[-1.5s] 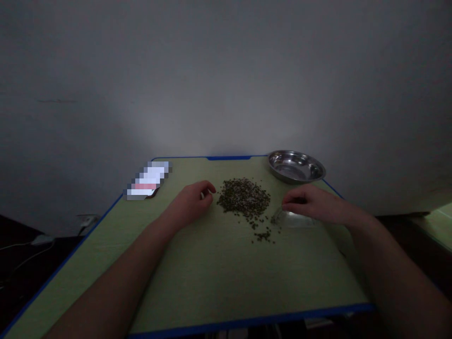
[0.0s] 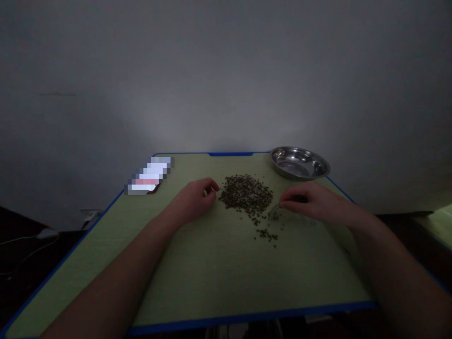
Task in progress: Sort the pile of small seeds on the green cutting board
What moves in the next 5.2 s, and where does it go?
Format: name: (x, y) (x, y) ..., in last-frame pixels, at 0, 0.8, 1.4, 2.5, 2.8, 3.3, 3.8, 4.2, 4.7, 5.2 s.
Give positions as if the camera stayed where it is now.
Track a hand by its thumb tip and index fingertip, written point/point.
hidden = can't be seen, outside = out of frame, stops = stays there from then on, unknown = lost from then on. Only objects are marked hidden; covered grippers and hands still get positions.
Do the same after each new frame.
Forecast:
clear plastic protractor: (291, 214) (290, 219) (284, 223) (282, 225) (278, 223) (277, 216) (280, 207) (291, 208) (291, 211) (294, 211)
right hand: (281, 206)/(283, 212) (280, 211)/(281, 217) (277, 213)/(280, 219) (272, 214)/(275, 220) (271, 214)/(273, 220) (268, 210)/(268, 215) (273, 201)/(270, 206) (284, 200)/(285, 205) (283, 203)/(286, 209) (286, 205)/(290, 211)

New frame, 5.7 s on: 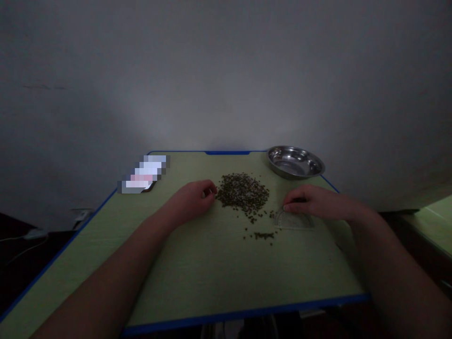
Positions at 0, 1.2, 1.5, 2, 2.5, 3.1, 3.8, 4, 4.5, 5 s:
clear plastic protractor: (294, 218) (269, 213) (270, 213) (275, 221) (270, 230) (256, 241) (288, 245) (284, 255) (256, 261) (245, 262)
small batch of dark green seeds: (263, 236) (263, 236) (263, 236) (263, 236) (261, 238) (257, 255) (258, 261) (258, 261) (247, 268) (243, 277)
right hand: (284, 209)/(289, 215) (260, 204)/(258, 208) (257, 203)/(255, 207) (267, 208)/(270, 214) (266, 214)/(272, 220) (249, 228)/(253, 232) (283, 230)/(288, 238) (284, 240)/(286, 248) (257, 241)/(257, 248) (240, 246)/(238, 247)

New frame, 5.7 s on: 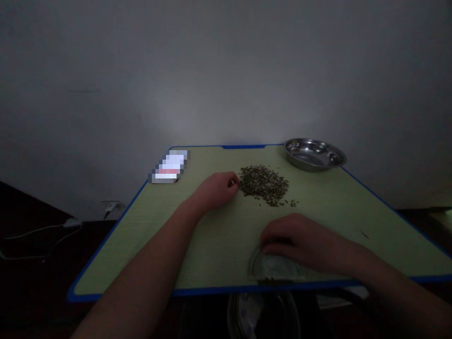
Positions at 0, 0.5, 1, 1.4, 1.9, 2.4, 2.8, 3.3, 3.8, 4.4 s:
clear plastic protractor: (275, 266) (276, 268) (276, 270) (276, 273) (301, 191) (262, 162) (254, 173) (265, 185) (270, 201) (274, 211)
left hand: (234, 187)/(238, 187) (235, 187)/(238, 187) (235, 187)/(238, 188) (234, 187)/(237, 188) (225, 179)/(227, 181) stops
right hand: (264, 251)/(262, 253) (265, 254)/(263, 257) (267, 258)/(267, 261) (268, 263)/(268, 266) (304, 178)/(307, 190) (266, 158)/(264, 160) (255, 165)/(252, 168) (269, 185)/(264, 187) (281, 202)/(275, 204) (290, 213)/(280, 215)

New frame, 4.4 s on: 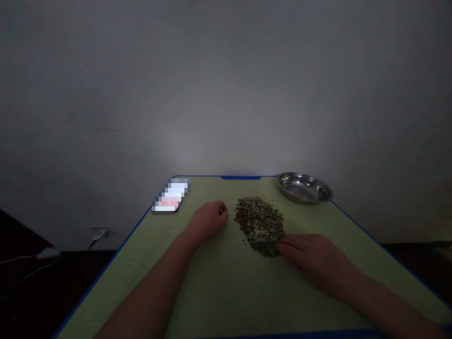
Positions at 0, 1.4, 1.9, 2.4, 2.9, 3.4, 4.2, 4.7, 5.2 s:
clear plastic protractor: (273, 248) (307, 249) (312, 251) (311, 254) (311, 255) (309, 255) (307, 264) (295, 251) (278, 235)
right hand: (288, 251)/(278, 252) (302, 249)/(297, 253) (309, 250)/(306, 256) (308, 253)/(305, 260) (308, 256)/(307, 264) (306, 256)/(303, 261) (309, 257)/(309, 265) (297, 247)/(292, 249) (277, 232)/(272, 233)

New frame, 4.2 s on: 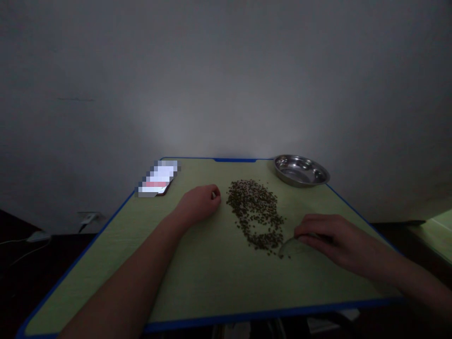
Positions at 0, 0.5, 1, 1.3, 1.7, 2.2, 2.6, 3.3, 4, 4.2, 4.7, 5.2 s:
clear plastic protractor: (298, 245) (286, 233) (270, 217) (281, 222) (293, 238) (280, 236) (282, 232) (273, 214) (283, 234) (283, 229) stops
right hand: (300, 238)/(300, 246) (289, 229)/(283, 231) (269, 215)/(264, 215) (284, 218)/(279, 220) (295, 235)/(290, 240) (279, 235)/(274, 238) (284, 232)/(279, 234) (275, 213)/(270, 214) (287, 232)/(281, 234) (286, 227)/(281, 228) (286, 227)/(278, 227) (284, 226)/(276, 225)

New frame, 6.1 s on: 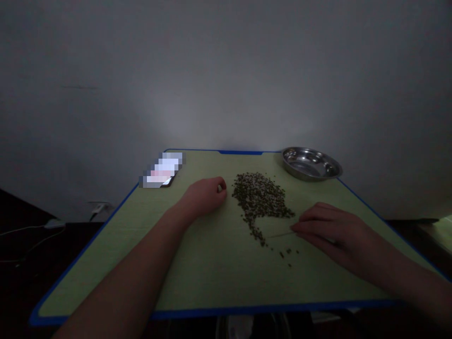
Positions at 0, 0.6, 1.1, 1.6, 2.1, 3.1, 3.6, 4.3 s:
clear plastic protractor: (290, 234) (281, 226) (292, 244) (297, 246) (302, 247) (291, 237) (286, 224) (290, 233)
right hand: (303, 233)/(290, 233) (290, 226)/(279, 225) (305, 244)/(291, 245) (311, 247)/(295, 247) (315, 247)/(299, 247) (299, 240)/(283, 242) (295, 221)/(285, 221) (299, 232)/(288, 234)

